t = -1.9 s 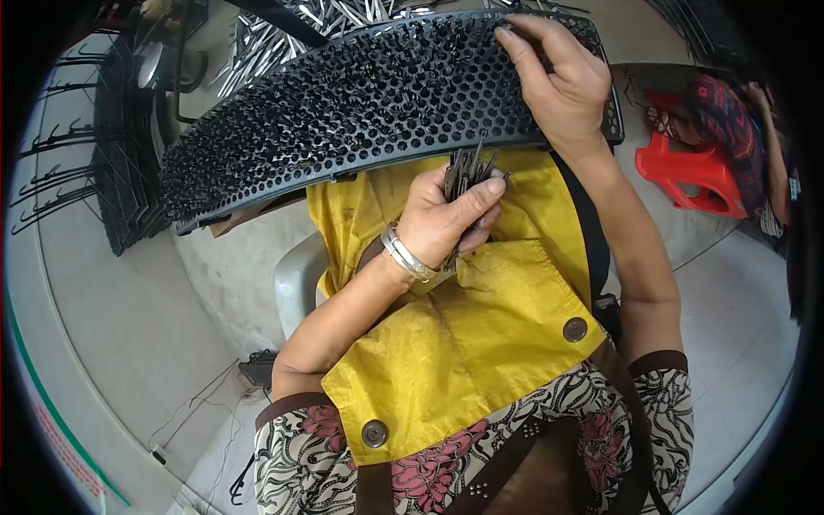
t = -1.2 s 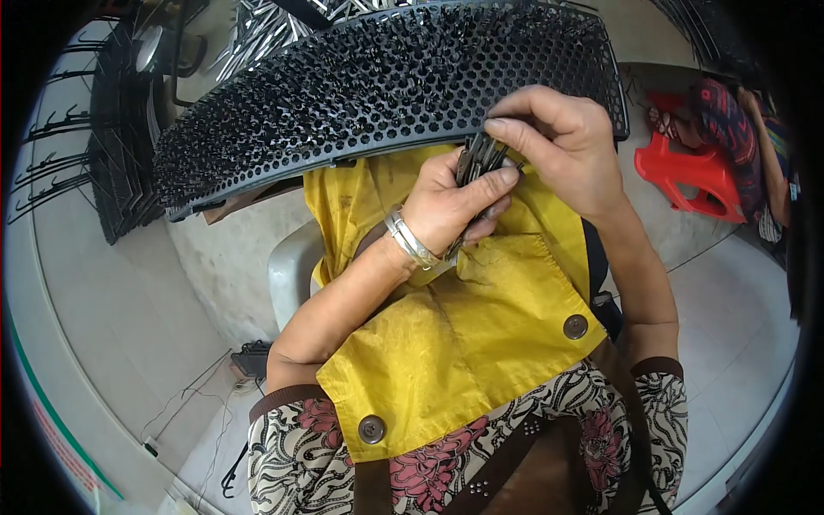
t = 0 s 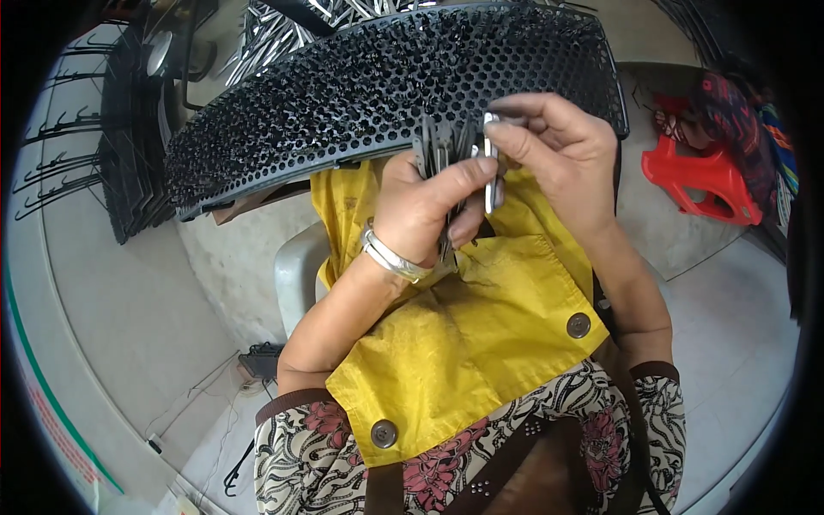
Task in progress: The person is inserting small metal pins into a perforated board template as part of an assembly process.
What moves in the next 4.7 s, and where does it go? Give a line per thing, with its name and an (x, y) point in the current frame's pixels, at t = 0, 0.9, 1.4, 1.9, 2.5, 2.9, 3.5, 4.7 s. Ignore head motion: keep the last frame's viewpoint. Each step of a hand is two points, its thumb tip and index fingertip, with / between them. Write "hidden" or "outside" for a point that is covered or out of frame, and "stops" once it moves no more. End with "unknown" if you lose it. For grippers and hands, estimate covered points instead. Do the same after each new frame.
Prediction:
flat metal pin: hidden (483, 163) (486, 157) (496, 40) hidden hidden hidden hidden
flat metal pin: hidden hidden hidden hidden (488, 158) (502, 69) hidden hidden
flat metal pin: hidden hidden hidden hidden hidden hidden (468, 151) (499, 72)
left hand: (484, 161)/(487, 171) (485, 167)/(486, 176) (488, 156)/(487, 163) (491, 160)/(491, 170) (502, 167)/(502, 177) (487, 163)/(494, 176) (485, 160)/(488, 173) (495, 172)/(497, 179)
right hand: (501, 131)/(496, 114) (492, 42)/(495, 35) (491, 126)/(489, 109) (498, 45)/(506, 33) (489, 133)/(486, 130) (529, 58)/(529, 53) (498, 48)/(497, 40) (526, 56)/(525, 46)

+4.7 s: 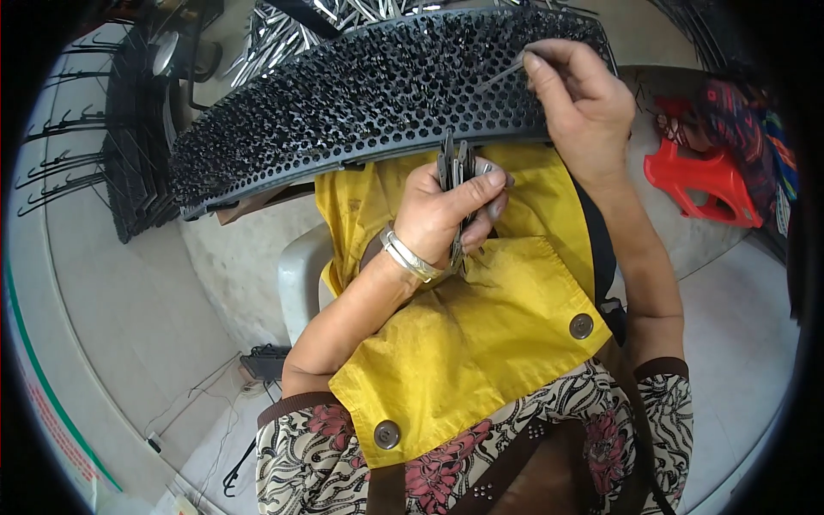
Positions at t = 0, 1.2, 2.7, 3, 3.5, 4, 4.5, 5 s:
bundle of metal pins: (457, 176) (423, 129) (450, 168) (471, 152) (466, 200) (449, 180) (454, 175) (465, 178)
flat metal pin: hidden hidden hidden (511, 150) (532, 84) hidden hidden hidden
flat metal pin: hidden hidden hidden hidden hidden (483, 190) (494, 177) (543, 55)
left hand: (497, 176)/(499, 183) (453, 89)/(460, 85) (483, 170)/(483, 175) (499, 152)/(503, 153) (489, 196)/(499, 176) (471, 147)/(485, 148) (488, 168)/(490, 161) (491, 170)/(495, 169)
right hand: (526, 61)/(525, 51) (489, 108)/(470, 145) (501, 164)/(493, 164) (527, 139)/(520, 141) (560, 69)/(565, 57) (528, 159)/(529, 146) (508, 141)/(514, 125) (557, 45)/(565, 36)

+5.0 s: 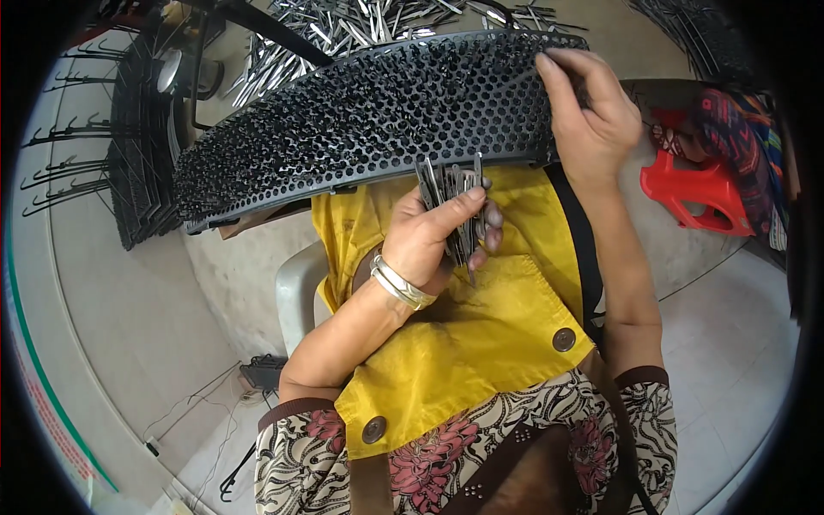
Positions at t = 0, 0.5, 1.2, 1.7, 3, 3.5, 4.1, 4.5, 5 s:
bundle of metal pins: (453, 200) (447, 200) (450, 194) (437, 193) (451, 191) (449, 191) (441, 194) stops
flat metal pin: (479, 183) (482, 191) (497, 77) hidden hidden hidden hidden hidden hidden
flat metal pin: hidden hidden hidden hidden (474, 191) (524, 71) hidden hidden hidden
left hand: (478, 191)/(483, 190) (480, 190)/(486, 188) (475, 193)/(480, 173) (475, 189)/(470, 176) (480, 187)/(485, 186) (473, 191)/(482, 184) (479, 192)/(474, 182) stops
right hand: (545, 65)/(552, 55) (497, 75)/(491, 65) (521, 55)/(525, 45) (487, 124)/(489, 108) (486, 162)/(484, 146) (551, 57)/(562, 47) (508, 65)/(503, 55) (510, 60)/(502, 48) (503, 85)/(501, 67)

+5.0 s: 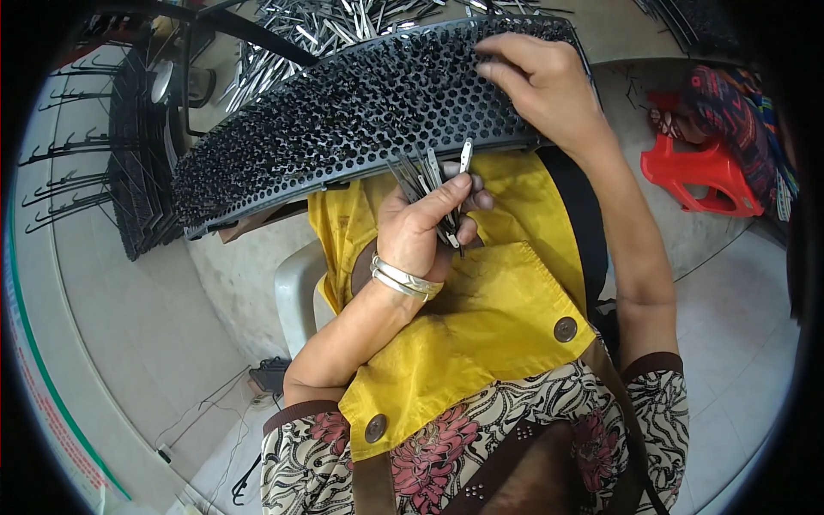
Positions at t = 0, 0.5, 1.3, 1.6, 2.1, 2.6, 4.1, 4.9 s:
bundle of metal pins: (429, 187) (423, 189) (426, 190) (428, 188) (434, 189) (445, 190) stops
flat metal pin: hidden hidden (456, 163) (459, 163) (489, 117) hidden hidden hidden
left hand: (459, 178)/(458, 170) (453, 175)/(455, 168) (454, 177)/(454, 175) (456, 178)/(457, 175) (456, 175)/(466, 168) (464, 180)/(476, 170) (467, 181)/(490, 184) (460, 174)/(481, 183)
right hand: (486, 70)/(483, 52) (470, 151)/(470, 140) (485, 61)/(479, 52) (485, 73)/(478, 60) (506, 91)/(514, 77) (481, 69)/(482, 63) (468, 101)/(462, 87) (497, 54)/(504, 51)

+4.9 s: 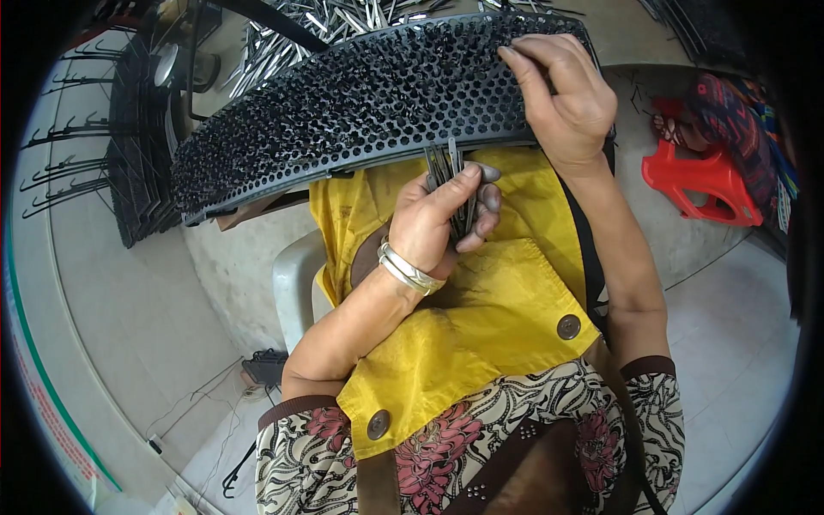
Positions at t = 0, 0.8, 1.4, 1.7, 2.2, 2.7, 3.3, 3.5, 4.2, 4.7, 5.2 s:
bundle of metal pins: (452, 183) (457, 190) (453, 191) (450, 191) (455, 191) (457, 193) (459, 195) (453, 193) (439, 229) (429, 270) (422, 215)
flat metal pin: (455, 160) (487, 131) hidden hidden hidden hidden hidden hidden hidden hidden hidden
left hand: (469, 167)/(488, 177) (484, 182)/(502, 192) (472, 173)/(493, 187) (471, 173)/(490, 183) (478, 180)/(501, 189) unknown
right hand: (511, 49)/(518, 47) (502, 101)/(500, 87) (479, 90)/(470, 80) (477, 135)/(474, 122) (519, 111)/(517, 97) (498, 70)/(495, 65) (487, 87)/(476, 79) (482, 111)/(480, 93) (498, 102)/(495, 81) (467, 83)/(461, 75) (457, 164)/(447, 142)

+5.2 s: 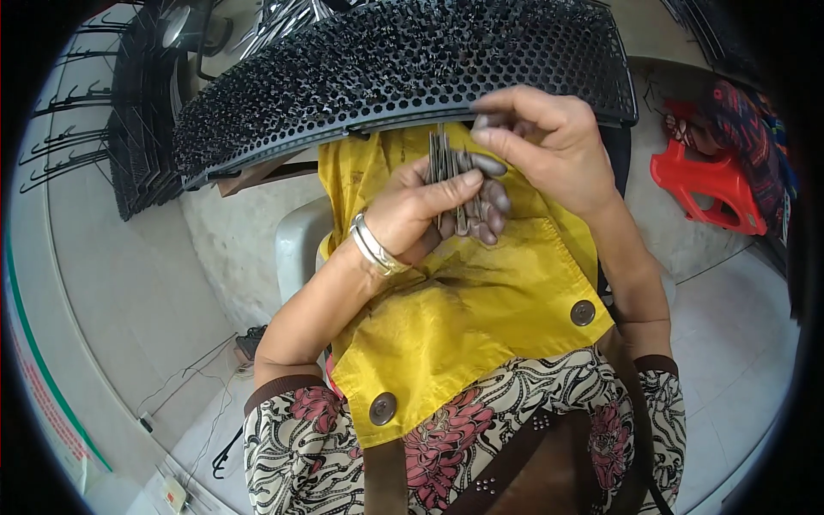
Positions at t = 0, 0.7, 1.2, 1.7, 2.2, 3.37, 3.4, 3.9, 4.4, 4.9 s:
bundle of metal pins: (451, 178) (465, 154) (454, 159) (467, 165) (459, 161) (447, 159) (445, 159) (450, 160) (453, 159) (462, 163)
flat metal pin: hidden hidden hidden hidden hidden (469, 153) (467, 154) (502, 77) hidden hidden
flat metal pin: hidden hidden hidden hidden hidden hidden hidden hidden (470, 156) (517, 67)
left hand: (476, 175)/(495, 171) (495, 142)/(507, 146) (462, 151)/(478, 144) (472, 156)/(493, 157) (477, 162)/(490, 162) (468, 154)/(480, 150) (467, 155)/(479, 150) (463, 152)/(479, 150) (464, 152)/(484, 153) (475, 155)/(498, 157)
right hand: (492, 127)/(483, 104) (529, 108)/(528, 92) (523, 46)/(528, 41) (488, 133)/(482, 109) (496, 138)/(496, 121) (489, 84)/(484, 73) (492, 91)/(489, 80) (525, 56)/(530, 43) (488, 95)/(478, 81) (532, 63)/(541, 51)

